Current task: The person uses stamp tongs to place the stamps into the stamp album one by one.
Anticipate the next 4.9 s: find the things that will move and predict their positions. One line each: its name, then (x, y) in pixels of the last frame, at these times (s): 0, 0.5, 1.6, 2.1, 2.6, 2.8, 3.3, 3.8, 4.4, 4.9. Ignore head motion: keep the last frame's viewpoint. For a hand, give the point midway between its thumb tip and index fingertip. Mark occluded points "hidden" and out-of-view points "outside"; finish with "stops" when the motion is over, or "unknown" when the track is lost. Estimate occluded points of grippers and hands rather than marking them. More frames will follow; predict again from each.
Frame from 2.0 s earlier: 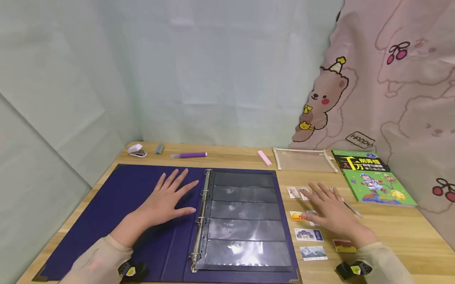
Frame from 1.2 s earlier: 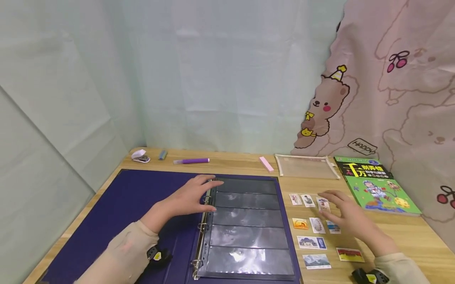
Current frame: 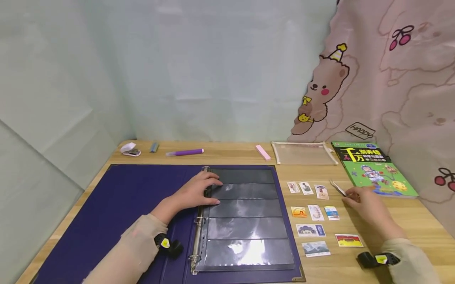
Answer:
metal stamp tongs: (342, 192) (340, 191) (345, 182) (341, 185) (337, 183) (330, 181) (314, 182) (314, 183) (309, 181) (307, 182)
right hand: (337, 198) (340, 198) (342, 185) (338, 189) (335, 184) (329, 180) (313, 180) (310, 179) stops

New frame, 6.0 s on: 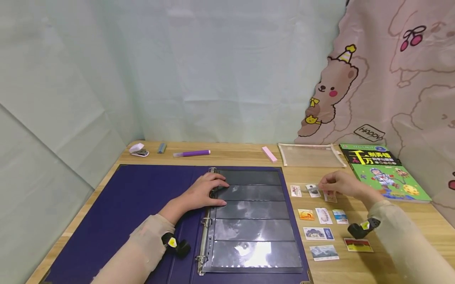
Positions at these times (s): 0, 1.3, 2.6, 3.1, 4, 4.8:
metal stamp tongs: (313, 188) (309, 185) (279, 175) (267, 174) (248, 179) (250, 184)
white stamp with reddish figure: (296, 191) (294, 187) (265, 175) (253, 174) (236, 180) (237, 189)
left hand: (220, 195) (220, 195) (224, 197) (225, 196) (223, 185) (224, 186)
right hand: (313, 189) (307, 186) (277, 176) (264, 175) (245, 179) (247, 184)

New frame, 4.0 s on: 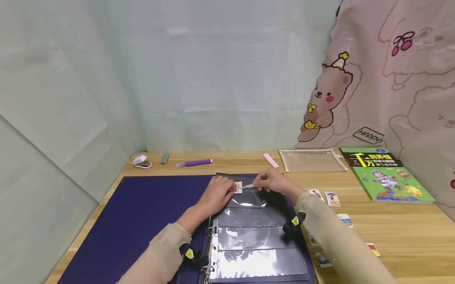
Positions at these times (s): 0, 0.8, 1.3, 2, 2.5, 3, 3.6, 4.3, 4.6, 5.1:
metal stamp tongs: (250, 185) (253, 190) (255, 186) (255, 189) (256, 189) (261, 181) (278, 178) (311, 182) (320, 185) (328, 188)
white stamp with reddish figure: (238, 187) (239, 195) (241, 195) (242, 199) stops
right hand: (248, 186) (250, 191) (253, 184) (251, 186) (252, 187) (260, 180) (280, 178) (311, 182) (319, 186) (327, 188)

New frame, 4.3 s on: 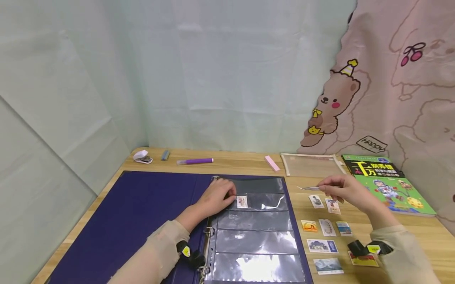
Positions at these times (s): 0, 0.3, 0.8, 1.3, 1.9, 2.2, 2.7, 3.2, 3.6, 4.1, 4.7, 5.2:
metal stamp tongs: (313, 188) (321, 191) (330, 194) (335, 196) (335, 197) (334, 197) (333, 198) (332, 199) (332, 200) (330, 199) (320, 192) (307, 187)
white stamp with dark gray figure: (316, 201) (316, 201) (316, 201) (316, 201) (316, 201) (316, 201) (316, 201) (315, 202) (315, 202) (312, 200) (301, 193) (289, 189)
right hand: (314, 188) (321, 191) (329, 195) (333, 194) (332, 194) (332, 196) (331, 197) (331, 199) (331, 199) (330, 199) (319, 193) (306, 187)

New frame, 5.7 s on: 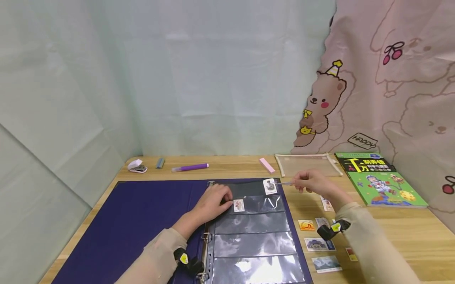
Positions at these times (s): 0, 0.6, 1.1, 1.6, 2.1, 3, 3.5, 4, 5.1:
metal stamp tongs: (287, 183) (271, 184) (265, 187) (263, 190) (266, 193) (266, 189) (264, 192) (262, 192) (256, 195)
white stamp with dark gray figure: (269, 186) (254, 187) (250, 190) (249, 194) (251, 199) (253, 200) (252, 202) (251, 203) (250, 206)
right hand: (286, 184) (269, 185) (263, 188) (261, 191) (264, 194) (265, 190) (263, 191) (259, 192) (254, 193)

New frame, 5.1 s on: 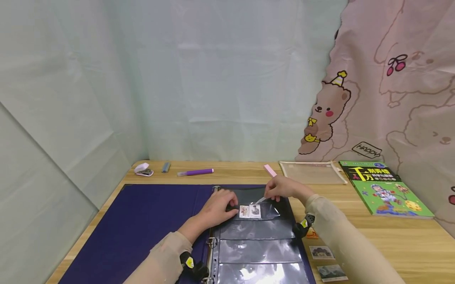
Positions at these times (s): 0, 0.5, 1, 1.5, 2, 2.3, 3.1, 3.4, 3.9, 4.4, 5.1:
metal stamp tongs: (261, 200) (261, 198) (262, 198) (269, 192) (282, 189) (296, 191) (331, 200) (341, 203) (345, 204) (353, 207) (355, 211)
right hand: (259, 198) (259, 197) (260, 196) (267, 191) (283, 189) (296, 191) (332, 201) (342, 204) (347, 205) (353, 207) (353, 211)

